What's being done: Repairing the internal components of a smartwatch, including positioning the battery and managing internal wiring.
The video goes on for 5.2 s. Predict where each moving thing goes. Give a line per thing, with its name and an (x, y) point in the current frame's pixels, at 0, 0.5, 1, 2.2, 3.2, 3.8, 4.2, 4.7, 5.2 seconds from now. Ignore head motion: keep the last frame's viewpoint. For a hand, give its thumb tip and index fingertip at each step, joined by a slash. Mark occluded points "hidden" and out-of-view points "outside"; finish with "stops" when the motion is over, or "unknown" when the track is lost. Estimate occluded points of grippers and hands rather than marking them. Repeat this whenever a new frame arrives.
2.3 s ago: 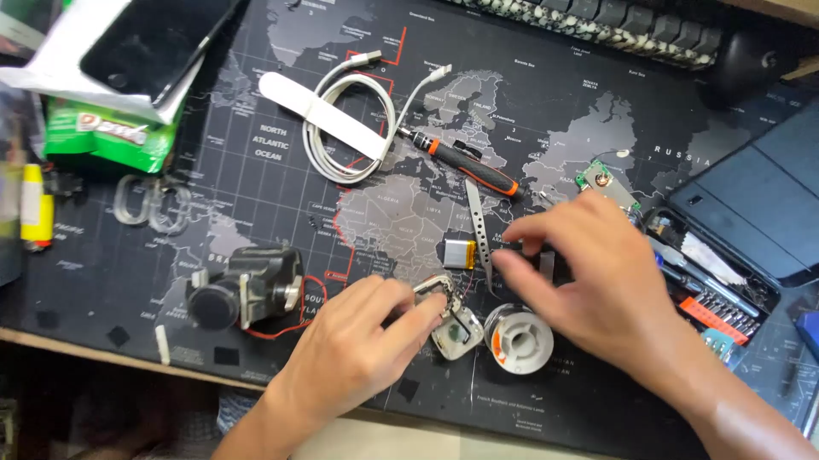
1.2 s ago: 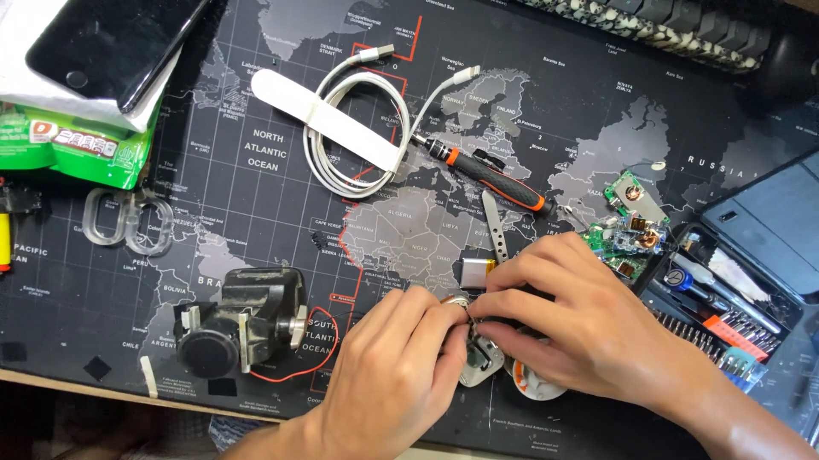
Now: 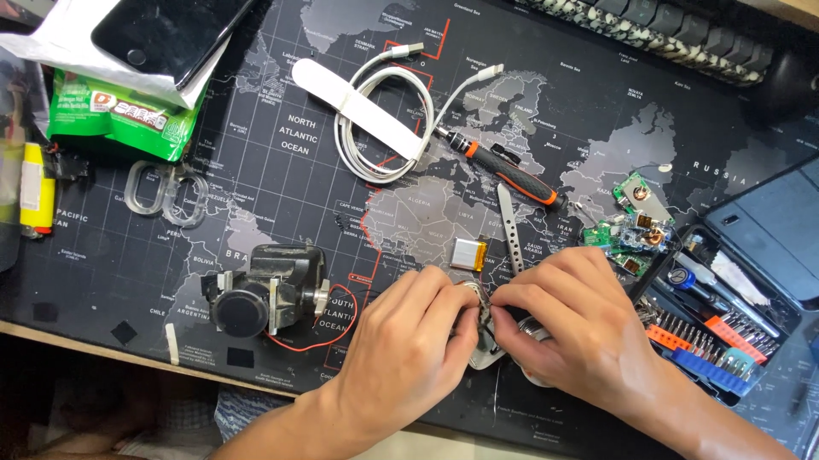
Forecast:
right hand: (490, 297)/(499, 303) (488, 306)/(495, 307) (490, 308)/(493, 301) (497, 307)/(490, 305) (500, 307)/(498, 305) (531, 265)/(524, 267) (521, 260)/(525, 254) (511, 266)/(517, 253) (512, 266)/(516, 255)

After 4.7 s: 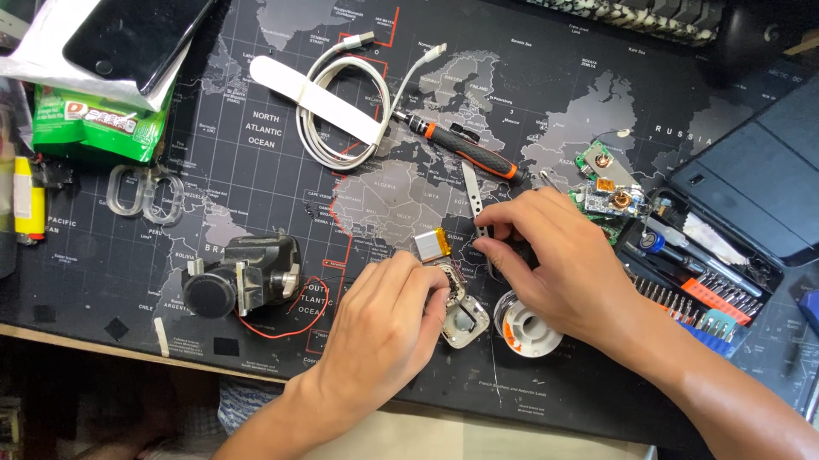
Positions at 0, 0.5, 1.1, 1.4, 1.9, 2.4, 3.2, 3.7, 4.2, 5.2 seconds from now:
opened smartwatch: (456, 304) (458, 303) (459, 304) (457, 304) (455, 304) (444, 309) (427, 304) (427, 297) (431, 296) (427, 288)
perforated metal tweezers: (477, 208) (477, 209) (485, 217) (479, 210) (528, 282) (481, 334) (469, 333) (473, 336) (460, 327) (556, 285)
left hand: (435, 287)/(436, 293) (436, 289)/(436, 293) (441, 290)/(437, 296) (443, 290)/(437, 296) (449, 308)/(436, 298) (432, 327)/(415, 281) (420, 311)/(408, 279) (417, 309)/(410, 281) (427, 308)/(417, 277) (427, 277)/(409, 277)
right hand: (479, 243)/(483, 228) (479, 242)/(481, 231) (495, 239)/(488, 207) (482, 232)/(488, 211) (559, 300)/(568, 276) (519, 367)/(493, 322) (489, 377)/(483, 336) (499, 364)/(490, 336) (490, 361)/(482, 327) (607, 310)/(616, 328)

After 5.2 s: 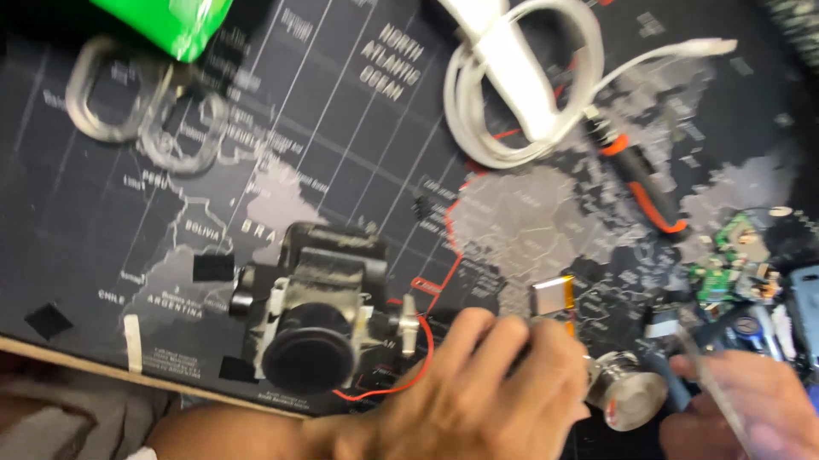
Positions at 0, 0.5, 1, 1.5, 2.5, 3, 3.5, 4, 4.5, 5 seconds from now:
opened smartwatch: (587, 373) (591, 379) (594, 384) (597, 390) (610, 393) (595, 389) (593, 392) (586, 394) (579, 388) (587, 394)
perforated metal tweezers: (712, 387) (703, 363) (649, 291) stops
left hand: (584, 355)/(554, 345) (568, 345)/(562, 359) (581, 365)/(567, 380) (603, 411)/(584, 372) (596, 418)/(592, 386) (593, 420)/(590, 394) (590, 417)/(595, 392) (591, 424)/(601, 391) (579, 412)/(593, 384) (588, 420)/(595, 379)
right hand: (714, 403)/(696, 413) (700, 385)/(744, 374) (735, 361)/(736, 342) (668, 341)/(624, 324) (677, 336)/(659, 325) (570, 404)/(603, 362) (587, 402)/(598, 370) (575, 401)/(591, 361) (574, 397)/(591, 361) (578, 384)/(589, 356)

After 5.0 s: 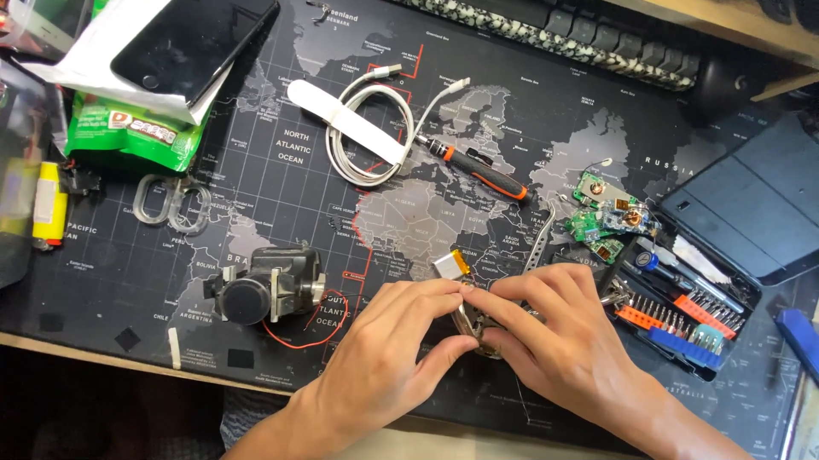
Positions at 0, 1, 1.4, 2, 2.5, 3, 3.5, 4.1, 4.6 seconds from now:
small silver pouch battery: (450, 266) (450, 266) (450, 266) (450, 266) (450, 266) (450, 266) (450, 266) (457, 274) (468, 289)
left hand: (469, 336)/(462, 303) (465, 332)/(462, 300) (468, 335)/(462, 302) (473, 337)/(462, 302) (473, 328)/(468, 293) (467, 336)/(455, 299) (453, 341)/(440, 308) (449, 330)/(444, 300) (450, 317)/(453, 301)
right hand: (482, 323)/(469, 294) (482, 319)/(473, 289) (481, 319)/(471, 289) (483, 318)/(472, 288) (491, 314)/(475, 287) (478, 331)/(474, 285) (482, 311)/(490, 302) (500, 282)/(476, 254) (491, 291)/(462, 268)

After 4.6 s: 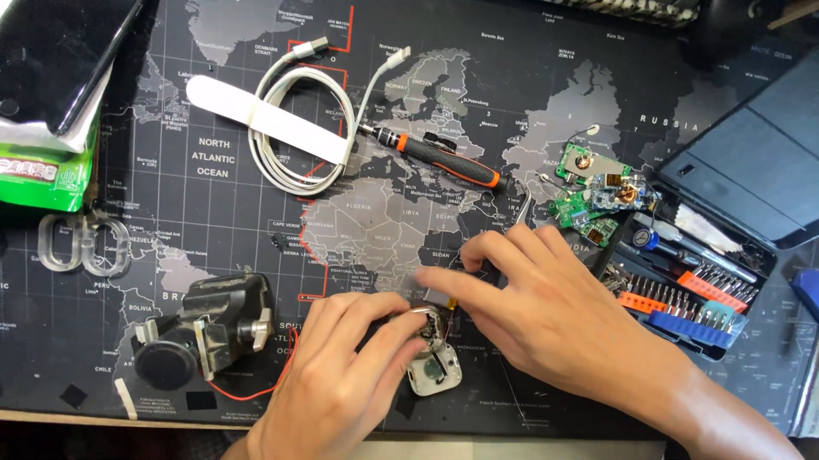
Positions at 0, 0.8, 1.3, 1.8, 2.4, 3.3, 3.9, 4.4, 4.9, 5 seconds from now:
opened smartwatch: (431, 348) (423, 346) (423, 335) (415, 330) (416, 334) (416, 332) (416, 331) stops
small silver pouch battery: (439, 296) (479, 337) (461, 334) (462, 334) (461, 330) (458, 329) (457, 326) (453, 318) stops
left hand: (418, 336)/(418, 318) (406, 343)/(418, 324) (433, 367)/(415, 325) (424, 350)/(406, 332) (427, 355)/(403, 333) (425, 347)/(405, 334) (426, 345)/(401, 340) (425, 340)/(401, 343) (426, 334)/(405, 341) (424, 333)/(406, 335)
right hand: (465, 297)/(428, 276) (483, 335)/(465, 328) (466, 332)/(456, 324) (471, 333)/(458, 320) (469, 332)/(456, 318) (466, 332)/(455, 320) stops

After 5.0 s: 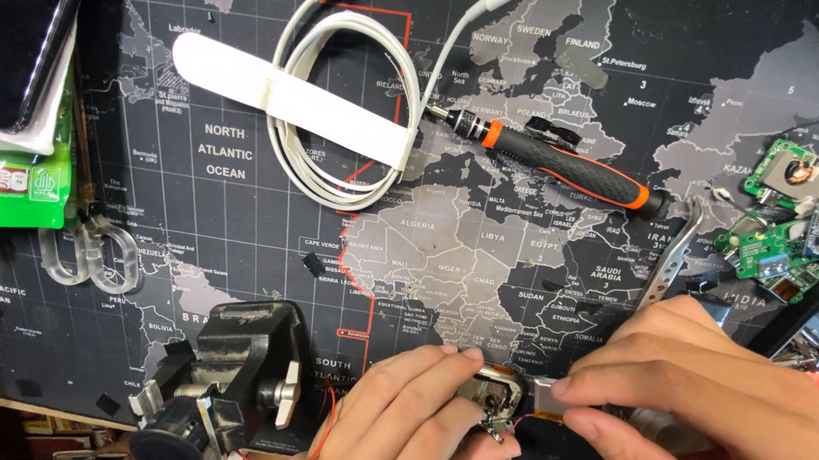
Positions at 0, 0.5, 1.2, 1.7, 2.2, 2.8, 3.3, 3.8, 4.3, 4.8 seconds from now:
small silver pouch battery: (552, 399) (548, 393) (551, 396) (549, 396) (550, 395) (547, 391) (527, 358) stops
left hand: (508, 423)/(477, 406) (497, 418)/(479, 392) (496, 416)/(481, 381) (496, 413)/(484, 383) (471, 396)/(485, 392) (473, 392)/(481, 390) (474, 418)/(477, 391) (459, 431)/(485, 360) (482, 391)/(489, 403) (466, 387)/(490, 358)
right hand: (565, 411)/(547, 392) (569, 405)/(557, 386) (572, 419)/(574, 404) (568, 417)/(568, 402) (567, 410)/(571, 402) (567, 399)/(566, 400) (598, 449)/(564, 409) (599, 437)/(565, 405) (609, 428)/(575, 407) (614, 424)/(583, 402)

